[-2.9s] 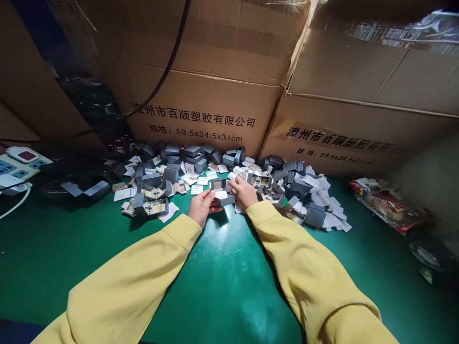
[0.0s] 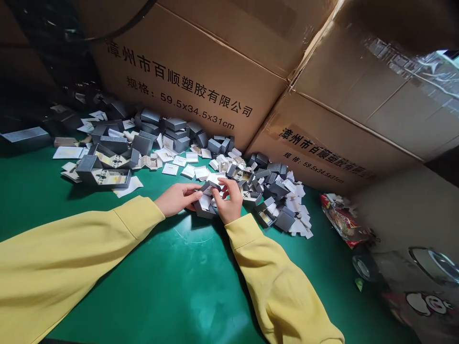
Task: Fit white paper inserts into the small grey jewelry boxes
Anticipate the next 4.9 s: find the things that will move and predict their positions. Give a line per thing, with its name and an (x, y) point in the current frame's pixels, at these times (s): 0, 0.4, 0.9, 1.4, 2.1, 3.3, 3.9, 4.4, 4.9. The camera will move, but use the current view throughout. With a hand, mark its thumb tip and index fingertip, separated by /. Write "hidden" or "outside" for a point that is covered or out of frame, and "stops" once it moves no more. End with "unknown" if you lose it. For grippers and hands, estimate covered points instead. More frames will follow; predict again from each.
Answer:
grey hinged jewelry box: (208, 201) (208, 204) (203, 206) (195, 196) (186, 186) (191, 201) (191, 201) (193, 204) (193, 200)
white paper insert: hidden hidden hidden hidden (217, 201) (212, 197) (213, 198) (213, 202) (218, 192)
left hand: (206, 195)/(209, 190) (206, 199)/(211, 192) (203, 200)/(203, 195) (196, 188)/(196, 187) (193, 178)/(201, 180) (201, 194)/(204, 192) (201, 196)/(203, 194) (205, 197)/(204, 195) (198, 194)/(192, 188)
right hand: (215, 189)/(217, 181) (215, 190)/(213, 186) (209, 195)/(205, 192) (213, 162)/(215, 163) (223, 194)/(217, 183) (212, 205)/(214, 189) (208, 208)/(211, 191) (212, 209)/(210, 193) (217, 202)/(220, 189)

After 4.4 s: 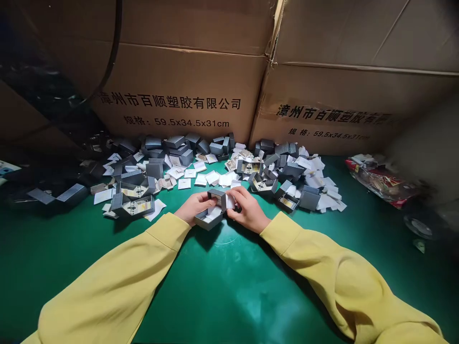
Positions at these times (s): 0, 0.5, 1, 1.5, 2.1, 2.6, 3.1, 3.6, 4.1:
white paper insert: (229, 202) (231, 191) (229, 193) (229, 194) (222, 202) (222, 205) (220, 205) (225, 200) (223, 204)
left hand: (220, 200)/(220, 198) (213, 198)/(207, 195) (214, 204)/(215, 190) (218, 217)/(214, 196) (222, 216)/(216, 195) (221, 216)/(217, 194) (219, 216)/(220, 189) (218, 218)/(223, 192) (221, 219)/(220, 196)
right hand: (231, 209)/(224, 195) (234, 201)/(232, 188) (232, 203)/(230, 190) (232, 204)/(230, 190) (225, 213)/(223, 198) (223, 221)/(220, 199) (224, 221)/(222, 212) (226, 227)/(223, 215) (225, 227)/(222, 215)

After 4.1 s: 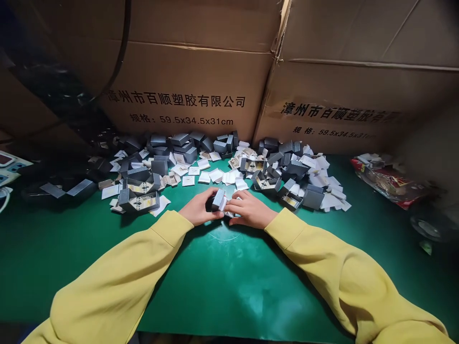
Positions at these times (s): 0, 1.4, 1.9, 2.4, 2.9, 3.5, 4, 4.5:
white paper insert: (227, 201) (231, 203) (231, 206) hidden hidden (226, 209) (228, 210) (229, 211)
left hand: (224, 215)/(223, 193) (224, 212)/(225, 184) (224, 213)/(226, 183) (224, 213)/(226, 183) (223, 211)/(227, 183) (223, 213)/(227, 184) (225, 210)/(227, 185) (225, 203)/(226, 188)
right hand: (229, 224)/(225, 212) (229, 210)/(225, 202) (228, 214)/(225, 208) (227, 214)/(226, 210) (225, 214)/(223, 214) (228, 221)/(222, 211) (226, 221)/(223, 209) (233, 208)/(227, 198)

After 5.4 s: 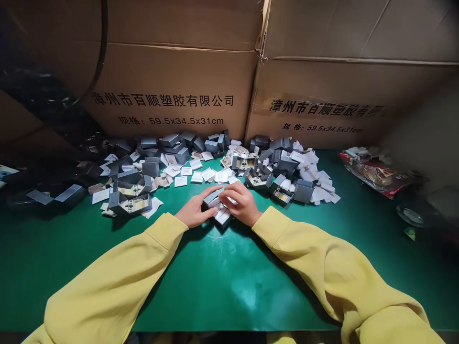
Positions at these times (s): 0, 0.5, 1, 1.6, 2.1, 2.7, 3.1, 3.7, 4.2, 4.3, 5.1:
grey hinged jewelry box: (217, 207) (218, 209) (213, 207) (208, 203) (210, 200) (219, 205) (217, 194) (296, 130) hidden hidden hidden
grey hinged jewelry box: (131, 204) (131, 204) (131, 204) (131, 204) (131, 204) (131, 204) (131, 204) (131, 204) (131, 204) (131, 204) (117, 197)
white paper insert: (222, 215) (223, 218) (218, 214) (213, 208) (214, 204) hidden hidden hidden hidden hidden hidden
left hand: (217, 210)/(222, 188) (218, 212)/(223, 188) (217, 205)/(218, 189) (212, 197)/(211, 188) (214, 209)/(215, 186) (219, 216)/(223, 193) (215, 204)/(218, 183) (298, 139)/(302, 126) (239, 171)/(250, 161) (175, 176)/(180, 163) (124, 196)/(105, 180)
right hand: (223, 198)/(220, 200) (222, 199)/(219, 193) (228, 200)/(221, 200) (223, 203)/(217, 204) (218, 207)/(219, 209) (218, 208)/(220, 207) unknown

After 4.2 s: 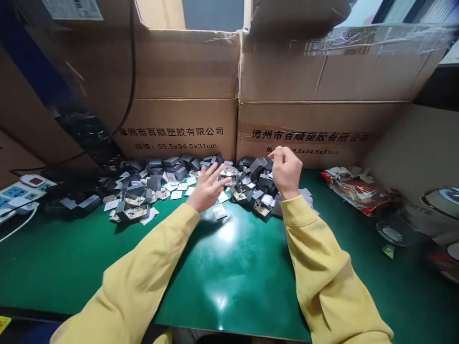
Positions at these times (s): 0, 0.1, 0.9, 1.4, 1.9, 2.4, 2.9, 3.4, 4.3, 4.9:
grey hinged jewelry box: (133, 212) (133, 212) (123, 203) (188, 189) (196, 201) (198, 209) (202, 212) stops
white paper insert: (219, 212) (219, 212) hidden hidden (218, 210) (217, 207) (203, 214) (202, 214) (203, 214) hidden
left hand: (220, 186)/(229, 179) (168, 189)/(173, 179) (128, 204)/(117, 191) (179, 185)/(183, 177) (189, 194)/(197, 189) (196, 200)/(204, 194) (199, 203)/(207, 196) stops
right hand: (274, 150)/(268, 158) (228, 176)/(229, 192) (218, 214)/(206, 213) (214, 214)/(207, 208) (227, 203)/(220, 200) (218, 202)/(216, 203) (209, 207)/(205, 208) (207, 208)/(202, 208) (203, 212)/(203, 211) (201, 215)/(207, 214)

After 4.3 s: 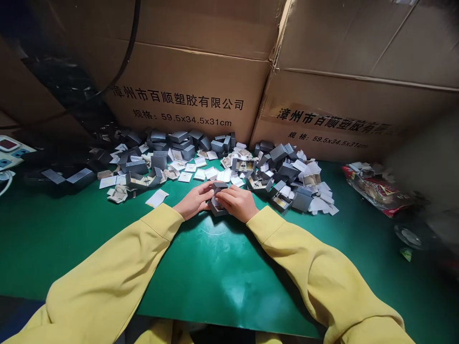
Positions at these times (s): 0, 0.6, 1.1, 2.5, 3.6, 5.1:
grey hinged jewelry box: (219, 200) (218, 200) (218, 200) (218, 200) (218, 198) (178, 187)
white paper insert: (218, 202) hidden hidden hidden (217, 195) (179, 180)
left hand: (216, 191)/(222, 181) (217, 193)/(222, 184) (214, 194)/(219, 183) (215, 192)/(220, 183) (212, 190)/(218, 181) (175, 182)/(185, 178)
right hand: (218, 199)/(217, 197) (215, 202)/(221, 200) (215, 201)/(220, 202) (216, 201)/(217, 199) (224, 198)/(219, 196) (195, 176)/(194, 178)

